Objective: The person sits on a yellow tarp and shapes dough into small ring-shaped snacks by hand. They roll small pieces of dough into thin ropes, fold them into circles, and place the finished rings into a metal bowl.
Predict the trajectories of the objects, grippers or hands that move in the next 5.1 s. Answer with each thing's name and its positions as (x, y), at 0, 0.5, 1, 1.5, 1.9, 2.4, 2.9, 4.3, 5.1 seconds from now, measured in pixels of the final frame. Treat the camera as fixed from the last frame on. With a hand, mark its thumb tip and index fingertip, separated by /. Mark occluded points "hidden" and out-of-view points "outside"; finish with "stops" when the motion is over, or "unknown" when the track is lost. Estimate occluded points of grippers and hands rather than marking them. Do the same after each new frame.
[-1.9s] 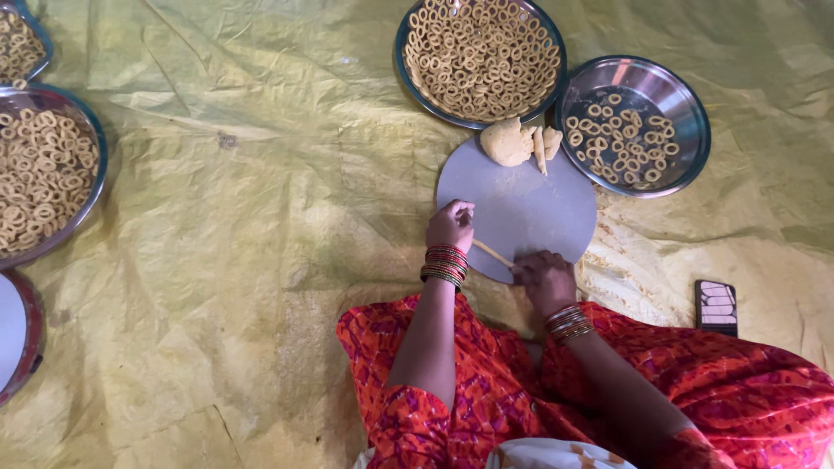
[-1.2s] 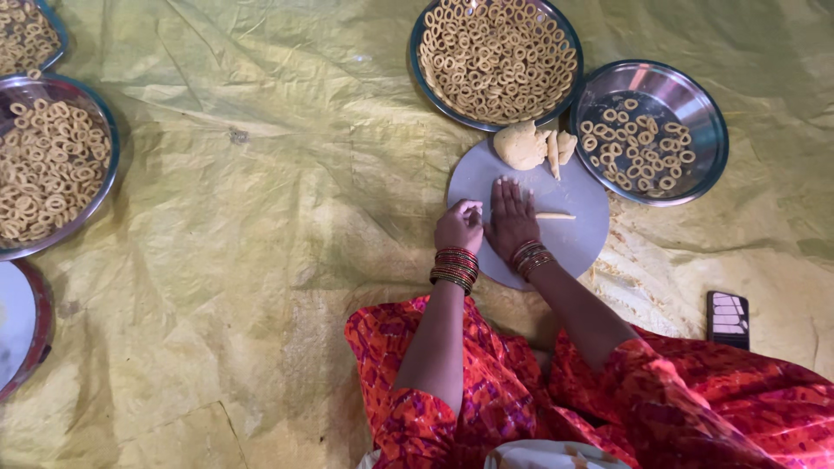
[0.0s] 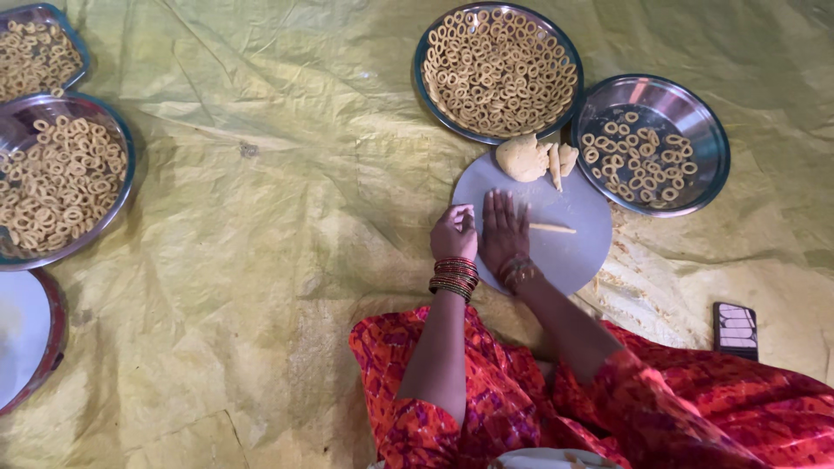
long dough rope: (536, 227) (538, 231) (532, 263) (535, 265) (540, 232) (534, 247) (536, 254) (538, 265) (540, 262)
right hand: (476, 232)/(492, 192) (482, 235)/(493, 195) (480, 296)/(500, 250) (483, 288)/(509, 244) (505, 219)/(540, 186) (501, 276)/(530, 235) (501, 297)/(528, 253) (474, 293)/(498, 249) (476, 276)/(487, 234)

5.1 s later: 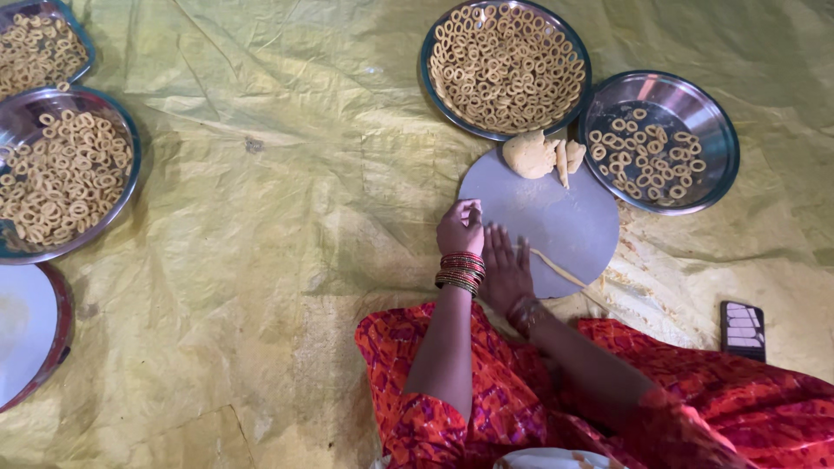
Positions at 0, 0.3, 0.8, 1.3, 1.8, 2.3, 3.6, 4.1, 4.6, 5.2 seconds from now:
long dough rope: (543, 259) (542, 239) (543, 247) (544, 262) (540, 246) (542, 249) (544, 238) (544, 233) (539, 249) (540, 252)
right hand: (479, 272)/(491, 230) (477, 227)/(489, 186) (472, 226)/(483, 189) (474, 243)/(479, 206) (514, 247)/(523, 216) (479, 265)/(494, 222) (499, 248)/(534, 216) (498, 241)/(534, 210) (483, 260)/(510, 221) (483, 247)/(512, 212)

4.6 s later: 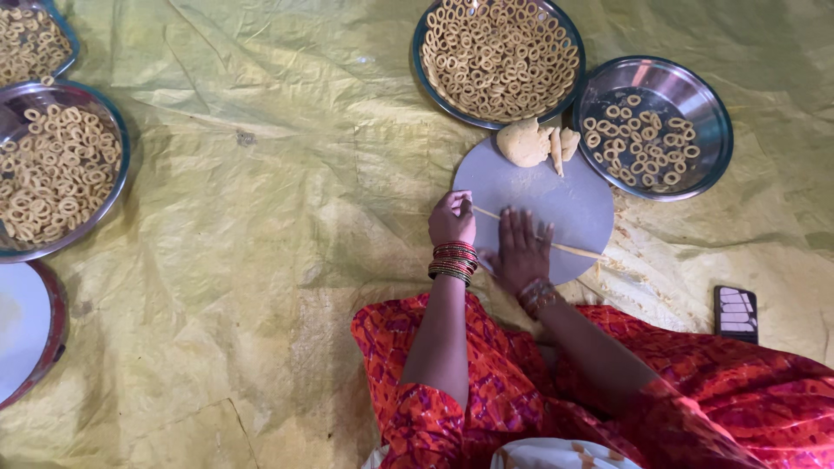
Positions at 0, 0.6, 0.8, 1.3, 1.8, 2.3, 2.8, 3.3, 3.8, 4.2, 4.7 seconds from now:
long dough rope: (537, 237) (538, 240) (539, 242) (532, 242) (537, 237) (543, 246) (544, 247) (547, 248) (557, 250) (576, 253) (576, 253)
left hand: (467, 196)/(468, 194) (468, 200)/(467, 197) (467, 208)/(468, 201) (460, 224)/(466, 210) (470, 227)/(464, 224) (476, 219)/(476, 217) (482, 235)/(484, 227) (486, 234)/(487, 225) (488, 234)/(486, 229) (488, 232)/(489, 224) (497, 224)/(500, 213)
right hand: (481, 249)/(508, 209) (480, 236)/(509, 200) (477, 256)/(498, 214) (517, 242)/(520, 222) (524, 229)/(521, 224) (509, 237)/(507, 229) (507, 233)/(506, 216) (505, 236)/(507, 226) (508, 233)/(506, 221) (527, 223)/(519, 207) (519, 225)/(503, 224)

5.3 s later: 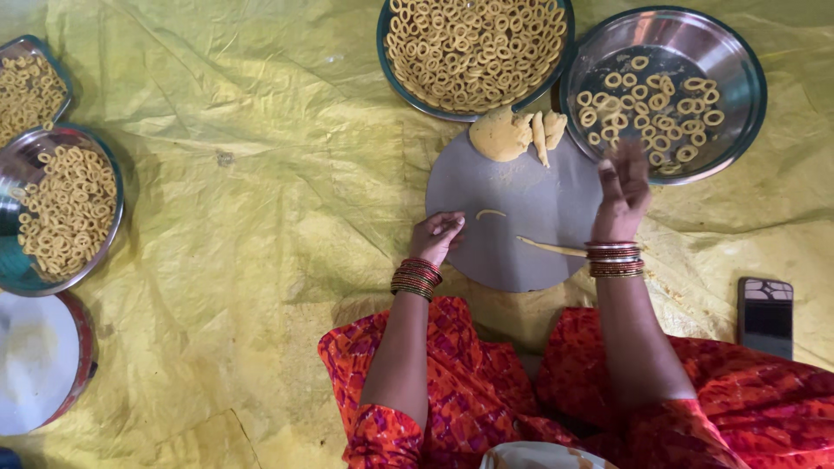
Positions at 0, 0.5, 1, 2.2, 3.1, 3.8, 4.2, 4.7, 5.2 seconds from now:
long dough rope: (563, 249) (563, 249) (548, 259) (520, 219) (521, 231) stops
left hand: (460, 220)/(461, 217) (465, 222)/(463, 214) (493, 247)/(502, 226) (479, 218)/(481, 196) (454, 199)/(456, 188) stops
right hand: (600, 173)/(618, 144) (525, 218)/(525, 201) (559, 264)/(560, 253) (511, 208)/(509, 206) (474, 234)/(494, 196) (512, 228)/(508, 214) (514, 218)/(512, 209) (499, 219)/(496, 218) (474, 240)/(472, 190)

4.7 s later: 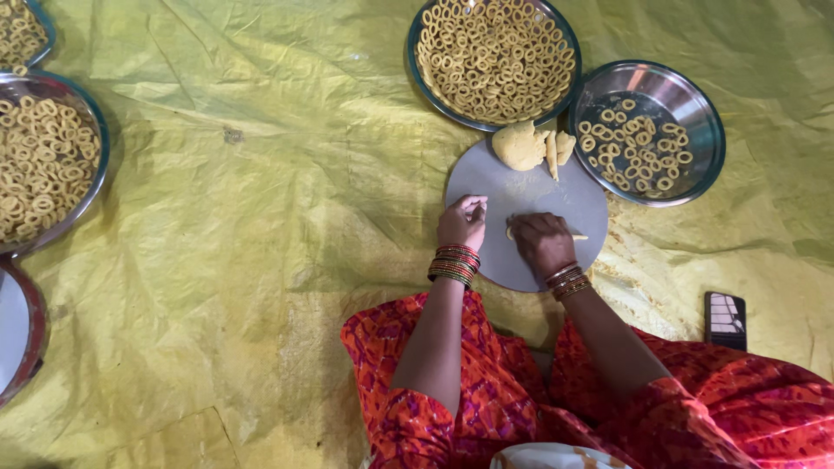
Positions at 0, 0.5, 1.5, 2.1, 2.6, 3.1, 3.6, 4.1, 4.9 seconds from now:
long dough rope: (545, 234) (543, 234) (539, 234) (542, 238) (547, 239) (558, 240) stops
small dough piece: hidden hidden hidden hidden hidden hidden (491, 236) (490, 219) (487, 228)
left hand: (484, 204)/(485, 200) (481, 204)/(482, 199) (477, 200)/(479, 197) (470, 199)/(470, 190) (472, 201)/(471, 192) (473, 202)/(472, 194) (469, 198)/(466, 187) stops
right hand: (517, 227)/(514, 225) (491, 245)/(492, 198) (504, 238)/(496, 224) (481, 246)/(500, 201) (482, 248)/(500, 204) (481, 247)/(499, 205) (472, 286)/(489, 244) (474, 245)/(486, 203) (479, 265)/(492, 223)

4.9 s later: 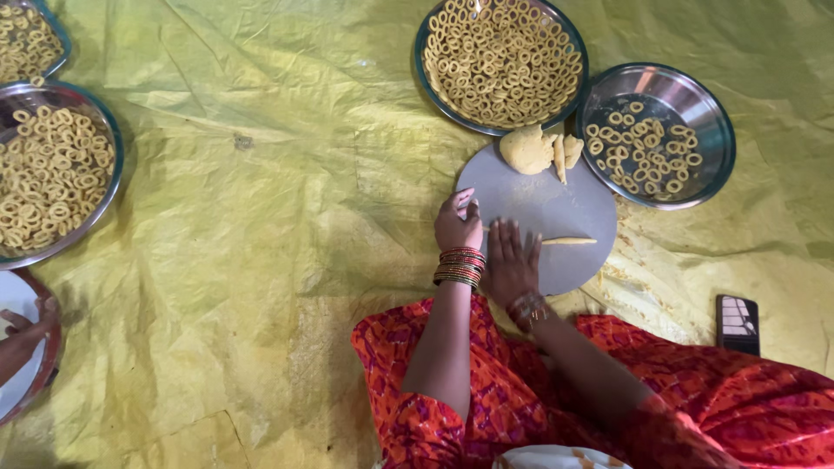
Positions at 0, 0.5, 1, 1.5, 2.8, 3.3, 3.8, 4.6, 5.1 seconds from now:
small dough piece: (493, 229) (497, 248) (496, 239) (495, 251) (502, 240) (504, 233) (502, 240) stops
left hand: (473, 200)/(469, 189) (470, 200)/(466, 190) (470, 204)/(468, 196) (472, 221)/(474, 214) (503, 233)/(499, 226) (496, 230)/(499, 225) (494, 244)/(497, 230) (502, 242)/(502, 232) (504, 237)/(507, 225)
right hand: (485, 266)/(497, 224) (481, 294)/(496, 251) (486, 274)/(507, 230) (489, 301)/(490, 281) (517, 251)/(515, 240) (516, 249)/(513, 241) (516, 244)/(518, 236) (545, 236)/(531, 219) (546, 236)/(527, 216)

